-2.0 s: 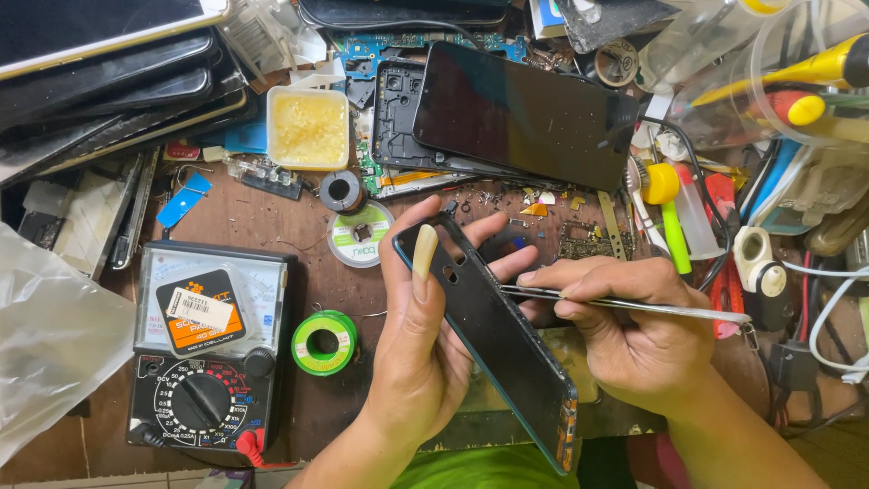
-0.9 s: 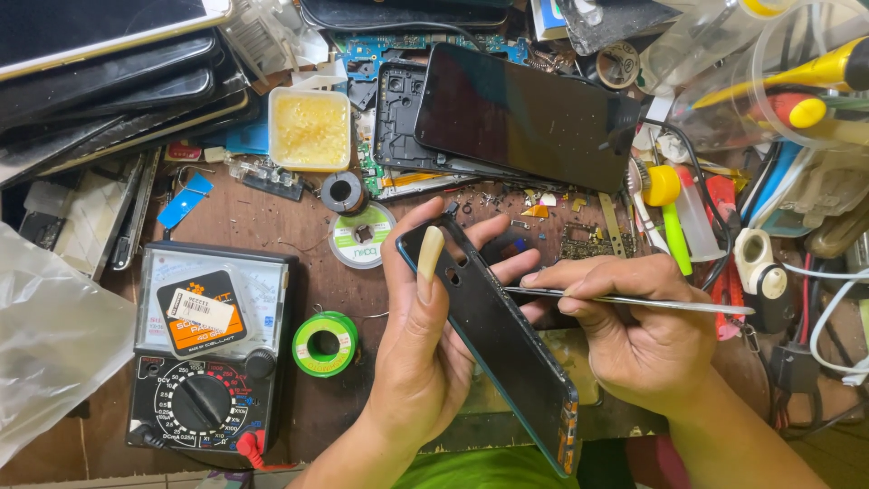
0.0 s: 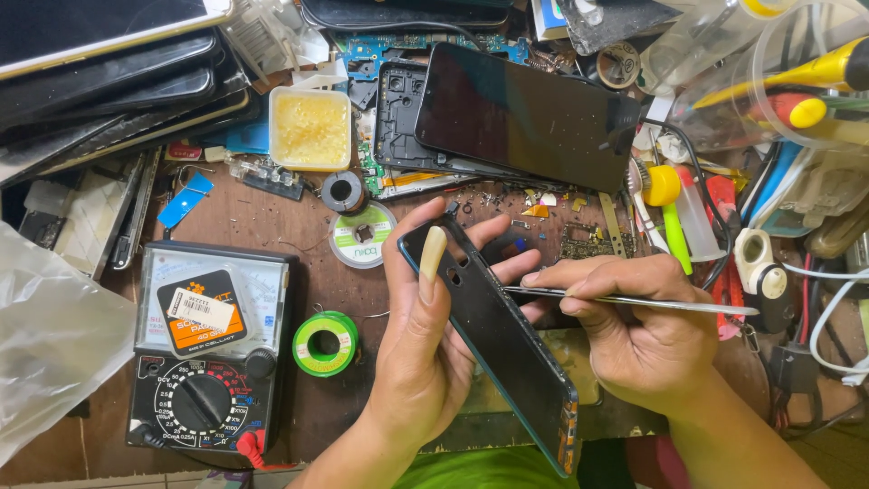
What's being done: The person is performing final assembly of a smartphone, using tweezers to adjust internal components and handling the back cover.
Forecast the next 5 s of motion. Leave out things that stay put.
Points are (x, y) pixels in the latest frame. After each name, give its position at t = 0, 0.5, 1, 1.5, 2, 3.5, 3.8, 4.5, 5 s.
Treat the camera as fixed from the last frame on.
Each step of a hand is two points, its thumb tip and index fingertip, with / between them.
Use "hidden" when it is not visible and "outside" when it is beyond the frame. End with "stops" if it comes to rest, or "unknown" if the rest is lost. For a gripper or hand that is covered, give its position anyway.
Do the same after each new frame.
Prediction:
black phone back cover: (494, 342) (494, 342) (494, 342) (493, 342) (494, 342) (513, 377) (507, 375) (509, 379) (489, 356)
metal tweezers: (630, 302) (628, 301) (627, 300) (631, 300) (635, 299) (563, 299) (562, 300) (556, 301) (564, 299)
left hand: (435, 283)/(441, 212) (435, 282)/(441, 212) (435, 283)/(441, 212) (435, 283)/(441, 212) (435, 283)/(441, 212) (495, 339)/(477, 243) (484, 338)/(467, 243) (490, 348)/(473, 249) (428, 312)/(443, 221)
right hand: (574, 301)/(573, 297) (573, 301)/(572, 294) (572, 301)/(569, 294) (576, 301)/(571, 299) (578, 305)/(575, 305) (527, 302)/(562, 323) (527, 303)/(516, 306) (523, 303)/(518, 310) (516, 302)/(522, 303)

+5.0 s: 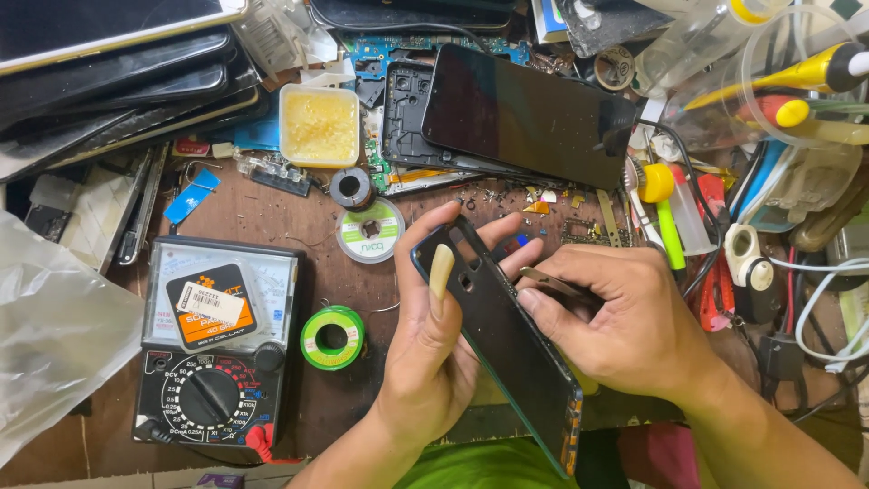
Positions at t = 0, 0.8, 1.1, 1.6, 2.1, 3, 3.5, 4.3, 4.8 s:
black phone back cover: (502, 341) (517, 342) (532, 351) (523, 348) (511, 359) (505, 365) (506, 331) stops
metal tweezers: (569, 289) (791, 269) (732, 297) (760, 292) (705, 305) (809, 289) (673, 266) (638, 278) (632, 281)
left hand: (446, 297)/(454, 214) (457, 291)/(476, 213) (464, 296)/(497, 221) (464, 288)/(496, 224) (475, 302)/(525, 243) (467, 308)/(512, 242) (453, 278)/(469, 213) stops
right hand: (523, 293)/(528, 294) (824, 268)/(706, 270) (765, 293)/(654, 309) (785, 285)/(681, 298) (726, 298)/(628, 318) outside/(728, 283) (602, 273)/(599, 266) (568, 289)/(568, 285) (562, 292)/(562, 288)

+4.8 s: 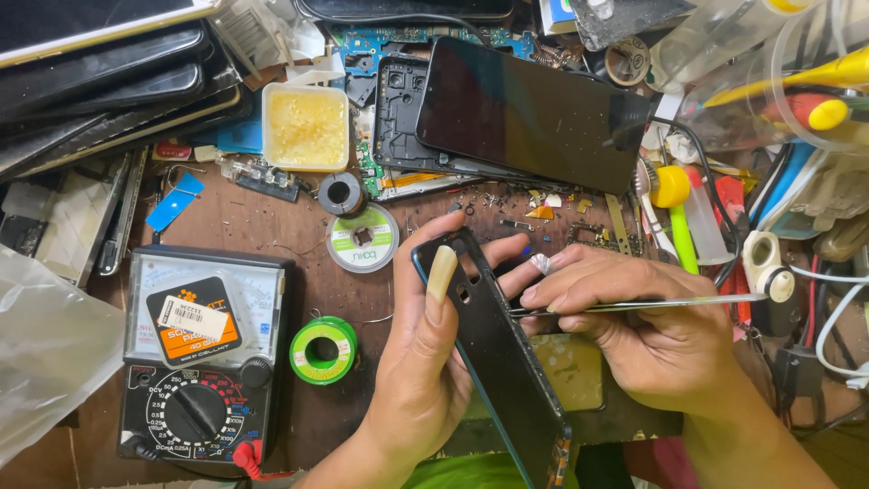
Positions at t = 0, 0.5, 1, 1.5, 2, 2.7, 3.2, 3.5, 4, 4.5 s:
black phone back cover: (498, 359) (499, 357) (498, 364) (433, 428) (398, 378) (385, 326) (393, 336) (396, 341) stops
metal tweezers: (638, 306) (635, 300) (699, 276) (696, 285) (683, 212) (588, 240) (588, 228) (576, 232) (588, 232) (593, 235)
left hand: (440, 299)/(460, 227) (440, 297)/(460, 225) (440, 296)/(462, 228) (377, 396)/(408, 264) (323, 320)/(373, 243) (320, 308)/(363, 224) (329, 318)/(369, 228) stops
right hand: (562, 315)/(562, 310) (561, 313)/(563, 308) (614, 275)/(618, 262) (620, 279)/(617, 279) (618, 231)/(610, 223) (535, 238)/(530, 209) (538, 210)/(536, 203) (524, 212)/(525, 198) (536, 213)/(534, 206) (538, 220)/(535, 220)

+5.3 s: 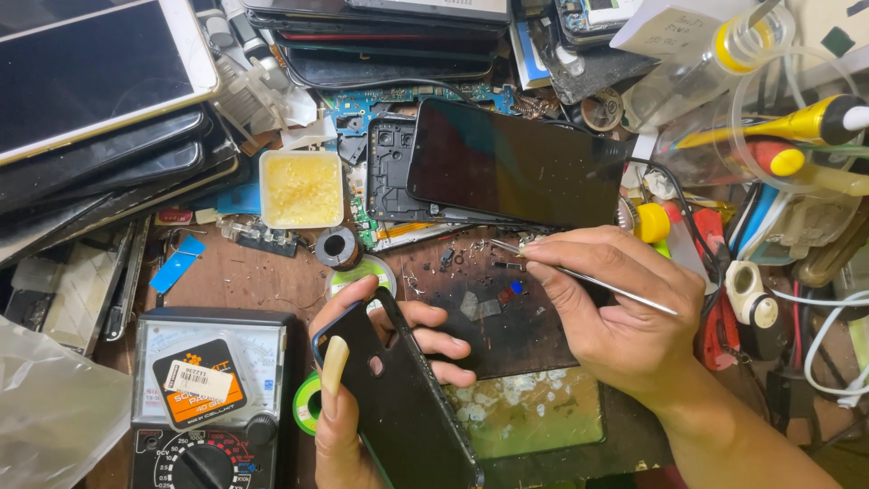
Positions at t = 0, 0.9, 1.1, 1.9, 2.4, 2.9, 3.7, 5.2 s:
metal tweezers: (584, 277) (576, 274) (572, 273) (555, 286) (549, 288) (565, 278) (569, 284) (609, 264)
left hand: (339, 384)/(369, 283) (336, 371)/(371, 284) (337, 360)/(372, 285) (337, 356)/(372, 285) (339, 379)/(370, 284) (338, 376)/(372, 286) (338, 379)/(371, 284) (344, 370)/(376, 286)
right hand: (534, 258)/(531, 255) (525, 258)/(523, 253) (522, 259)/(519, 253) (508, 274)/(503, 262) (505, 272)/(495, 261) (515, 265)/(511, 260) (521, 268)/(516, 263) (556, 245)/(553, 248)

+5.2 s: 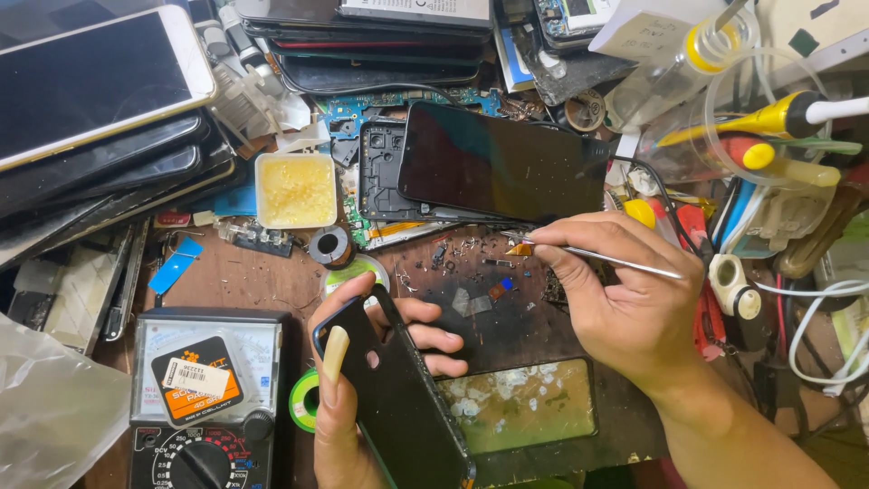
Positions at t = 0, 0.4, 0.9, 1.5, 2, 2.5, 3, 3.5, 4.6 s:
metal tweezers: (592, 255) (581, 262) (594, 261) (615, 252) (615, 254) (604, 257) (595, 260) (589, 264) (626, 250)
right hand: (541, 238)/(539, 241) (532, 240)/(526, 241) (541, 241)/(537, 241) (559, 233)/(559, 236) (559, 234)/(557, 241) (549, 240)/(548, 243) (542, 247)/(541, 247) (531, 249)/(532, 246) (570, 242)/(571, 245)

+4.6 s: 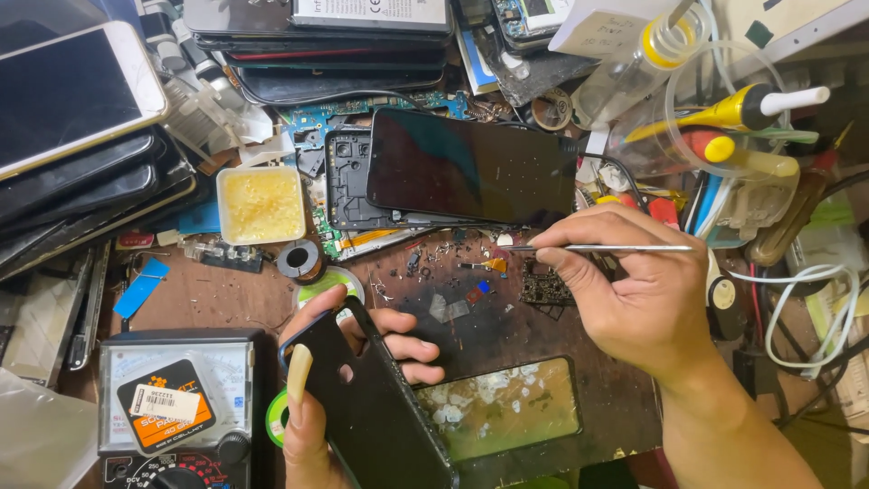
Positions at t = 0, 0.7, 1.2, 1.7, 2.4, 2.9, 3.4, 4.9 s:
right hand: (539, 243)/(541, 246) (545, 239)/(549, 241) (560, 226)/(562, 232) (541, 241)/(543, 241) (532, 238)/(534, 241) (543, 231)/(546, 233) (542, 237)/(542, 237) (532, 235)/(535, 238)

